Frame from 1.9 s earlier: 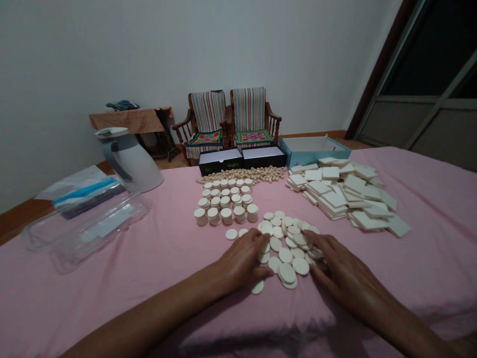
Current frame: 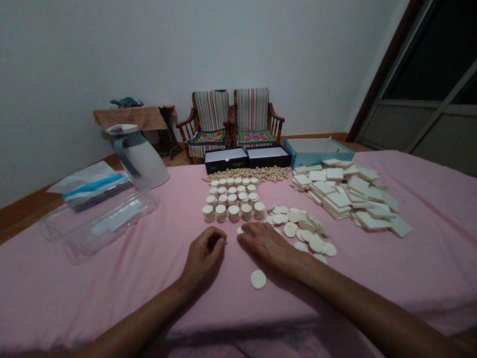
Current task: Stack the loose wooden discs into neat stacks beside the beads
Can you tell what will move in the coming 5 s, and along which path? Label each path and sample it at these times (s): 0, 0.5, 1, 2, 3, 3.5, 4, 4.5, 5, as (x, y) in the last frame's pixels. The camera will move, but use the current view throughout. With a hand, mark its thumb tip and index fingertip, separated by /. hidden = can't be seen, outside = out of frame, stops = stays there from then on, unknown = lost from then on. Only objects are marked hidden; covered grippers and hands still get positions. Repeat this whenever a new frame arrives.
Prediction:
pile of loose wooden discs: (301, 230) (305, 225) (304, 226) (302, 223) (291, 224) (295, 217) (292, 222) stops
round wooden disc: hidden hidden hidden hidden hidden hidden (291, 199) (262, 184) (262, 184)
left hand: (225, 240)/(226, 241) (226, 241)/(227, 242) (227, 243)/(228, 244) (227, 243)/(228, 246) (227, 244)/(228, 247) (226, 246)/(227, 247) (228, 245)/(231, 248) (252, 234)/(256, 239) (250, 235)/(255, 238)
right hand: (244, 244)/(242, 246) (266, 229)/(260, 230) (265, 228)/(262, 229) (271, 234)/(269, 235) (308, 233)/(300, 220) (287, 245)/(281, 246) (297, 198)/(294, 199) (267, 182)/(263, 183) (265, 187)/(264, 186)

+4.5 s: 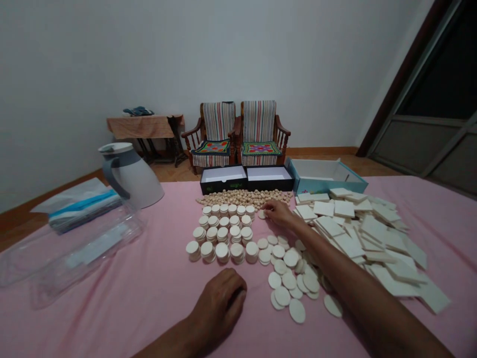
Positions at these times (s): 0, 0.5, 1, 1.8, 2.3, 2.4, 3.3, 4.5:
round wooden disc: hidden hidden (272, 240) (269, 228) (266, 211) (263, 213) (262, 214) hidden
right hand: (268, 212)/(263, 212) (264, 217)/(264, 215) (278, 233)/(271, 229) (275, 233)/(271, 225) (270, 215)/(267, 210) (268, 216)/(265, 211) (277, 226)/(272, 223) (264, 220)/(263, 214)

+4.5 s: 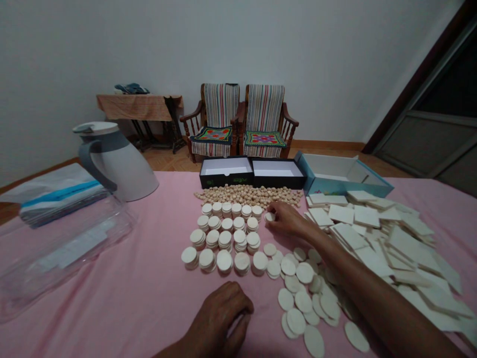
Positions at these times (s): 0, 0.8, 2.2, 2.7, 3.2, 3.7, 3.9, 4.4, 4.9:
round wooden disc: (270, 250) (270, 250) (270, 215) (270, 215) (270, 215) hidden hidden hidden hidden
round wooden disc: hidden hidden (275, 269) (275, 268) (283, 238) (272, 212) stops
round wooden disc: hidden hidden (278, 256) (278, 256) (278, 256) (278, 256) (278, 256) (277, 256) (283, 238)
right hand: (272, 222)/(271, 215) (285, 253)/(264, 252) (273, 220)/(274, 215) (285, 274)/(273, 263) (286, 238)/(286, 232) (278, 219)/(272, 210) (272, 217)/(267, 209) (289, 258)/(273, 254) (291, 237)/(283, 234)

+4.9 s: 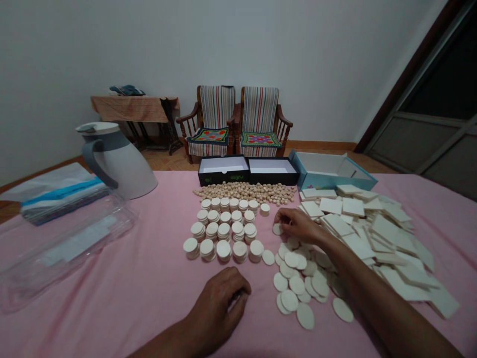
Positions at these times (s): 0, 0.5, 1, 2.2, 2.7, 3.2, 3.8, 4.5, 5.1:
round wooden disc: (277, 229) (278, 225) (278, 226) (267, 205) (265, 206) (265, 206) hidden hidden hidden
round wooden disc: (268, 258) (268, 258) (268, 258) (268, 258) (268, 258) (268, 255) (266, 202) stops
left hand: (244, 295)/(250, 299) (243, 293)/(250, 294) (238, 276)/(244, 275) (193, 203)/(195, 203) (198, 201)/(203, 202) stops
right hand: (285, 228)/(277, 225) (279, 230)/(278, 224) (280, 230)/(278, 225) (270, 210)/(268, 204) (273, 208)/(271, 206) (277, 263)/(267, 255) (268, 207)/(268, 202) (268, 214)/(266, 208) (294, 237)/(288, 235)

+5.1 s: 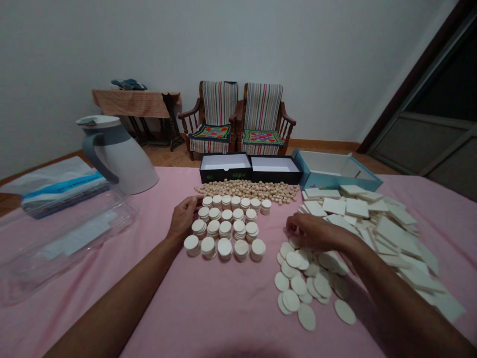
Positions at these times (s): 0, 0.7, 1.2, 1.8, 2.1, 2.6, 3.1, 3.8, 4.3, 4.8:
round wooden disc: (294, 242) (282, 225) (275, 207) (266, 201) stops
round wooden disc: hidden hidden hidden hidden hidden (276, 264) (276, 266) (267, 228) (261, 221) (260, 222)
right hand: (296, 236)/(290, 234) (287, 225)/(283, 218) (278, 213)/(274, 206) (274, 206)/(271, 202) (299, 264)/(283, 249) (288, 250)/(285, 255) (287, 274)/(274, 267) (273, 235)/(266, 226) (264, 225)/(264, 221) (263, 226)/(265, 222)

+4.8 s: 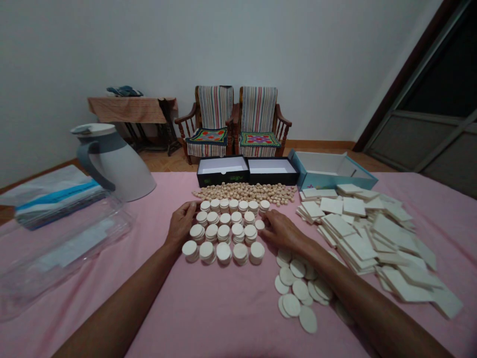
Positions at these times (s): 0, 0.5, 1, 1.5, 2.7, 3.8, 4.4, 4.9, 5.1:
round wooden disc: (284, 255) (280, 249) (270, 235) (260, 223) (260, 223) hidden hidden hidden hidden
round wooden disc: hidden hidden hidden hidden (281, 241) (261, 223) (261, 223) (261, 223) hidden
round wooden disc: hidden hidden (283, 261) (283, 261) (283, 261) (283, 261) (279, 237) (273, 226) (263, 221)
right hand: (263, 229)/(264, 224) (293, 256)/(276, 249) (277, 241)/(269, 235) (263, 227)/(261, 222) (291, 243)/(277, 236) (284, 249)/(276, 248) (287, 236)/(278, 232) (278, 232)/(274, 225) (267, 226)/(265, 219)

